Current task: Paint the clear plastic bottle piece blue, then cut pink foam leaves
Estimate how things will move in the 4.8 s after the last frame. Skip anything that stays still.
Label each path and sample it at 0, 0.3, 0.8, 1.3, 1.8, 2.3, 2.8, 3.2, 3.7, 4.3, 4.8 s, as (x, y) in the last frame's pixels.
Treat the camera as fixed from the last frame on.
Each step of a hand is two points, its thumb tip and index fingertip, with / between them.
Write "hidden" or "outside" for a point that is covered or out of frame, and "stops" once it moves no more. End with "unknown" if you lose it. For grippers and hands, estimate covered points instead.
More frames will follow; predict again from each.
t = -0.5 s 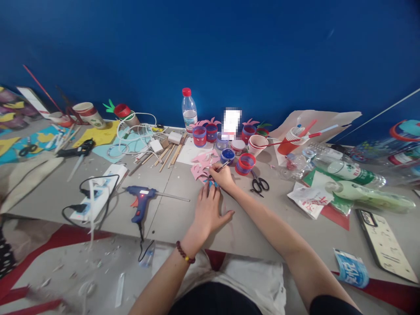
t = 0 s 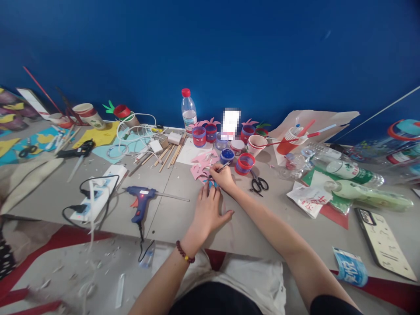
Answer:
black and silver pen: (222, 167) (223, 168) (225, 168) (225, 168) (226, 170) (229, 178) (230, 178) (229, 177) (224, 170) stops
right hand: (211, 169)/(216, 175) (212, 170)/(217, 176) (215, 170)/(219, 175) (215, 170)/(220, 176) (213, 171)/(219, 177) (216, 173)/(222, 180) (218, 175)/(223, 182) (217, 176)/(223, 182) (212, 177)/(219, 180) (213, 178)/(219, 178) (214, 177)/(219, 176)

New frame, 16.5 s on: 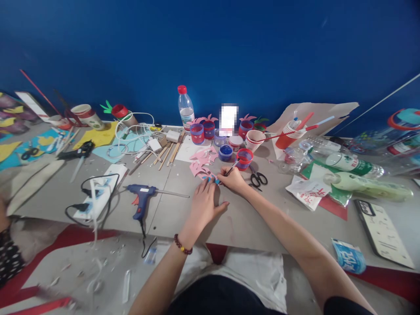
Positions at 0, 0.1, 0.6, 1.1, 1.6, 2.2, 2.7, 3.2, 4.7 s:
black and silver pen: (230, 170) (230, 170) (229, 170) (228, 170) (230, 169) (233, 166) (235, 165) (231, 167) (215, 168)
left hand: (225, 202)/(217, 186) (225, 202)/(217, 186) (225, 202)/(218, 187) (225, 202)/(217, 187) (225, 202)/(218, 186) (225, 202)/(219, 186) (225, 202)/(219, 186) (227, 201)/(218, 185) (245, 210)/(225, 185)
right hand: (218, 175)/(225, 178) (217, 176)/(224, 178) (217, 177)/(224, 179) (216, 178)/(223, 179) (218, 175)/(225, 177) (224, 172)/(229, 173) (226, 171)/(230, 172) (210, 166)/(218, 171) (202, 170)/(208, 176)

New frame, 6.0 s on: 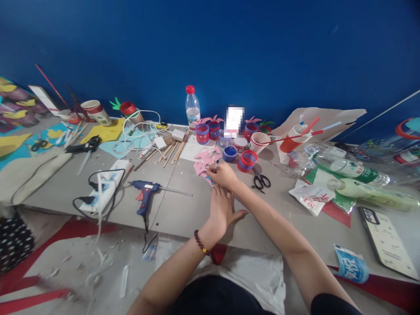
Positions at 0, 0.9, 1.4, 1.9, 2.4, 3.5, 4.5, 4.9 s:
black and silver pen: (215, 167) (214, 168) (227, 161) (233, 157) (244, 181) (232, 194) (238, 193) (238, 192)
blue leaf-shaped template: (215, 183) (216, 180) (216, 179) (219, 175) (219, 181) stops
left hand: (247, 211)/(226, 188) (246, 211)/(226, 189) (247, 212)/(226, 185) (217, 190)/(220, 182) (210, 186)/(215, 182) (209, 185)/(215, 185) (214, 185)/(216, 186) (212, 186)/(216, 188)
right hand: (209, 172)/(214, 178) (210, 174)/(213, 180) (215, 160)/(219, 170) (222, 152)/(227, 164) (233, 172)/(231, 176) (222, 193)/(221, 190) (228, 191)/(230, 190) (228, 190)/(230, 190)

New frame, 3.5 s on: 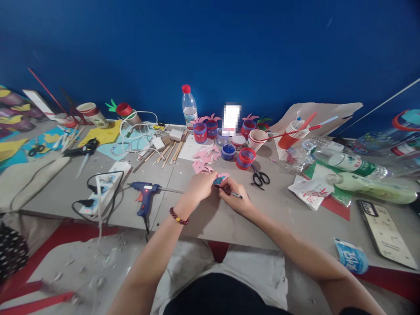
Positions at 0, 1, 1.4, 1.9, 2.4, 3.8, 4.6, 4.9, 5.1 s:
black and silver pen: (232, 192) (238, 191) (237, 190) (233, 192) (237, 190) (236, 184) (237, 184) (263, 188) (273, 195)
blue leaf-shaped template: (219, 180) (220, 180) (220, 180) (220, 180) (220, 180) (219, 201) (230, 230) (227, 211) (231, 198)
left hand: (208, 184)/(214, 184) (213, 184)/(215, 185) (212, 185)/(216, 187) (209, 184)/(213, 187) (212, 185)/(215, 188) (217, 217)/(224, 213) (228, 246)/(235, 243) (227, 221)/(231, 221) (230, 206)/(234, 205)
right hand: (221, 192)/(221, 189) (228, 189)/(229, 189) (227, 189)/(229, 189) (222, 191)/(222, 189) (228, 189)/(229, 189) (228, 180)/(227, 178) (230, 179)/(226, 177) (249, 178)/(241, 172) (262, 189)/(256, 180)

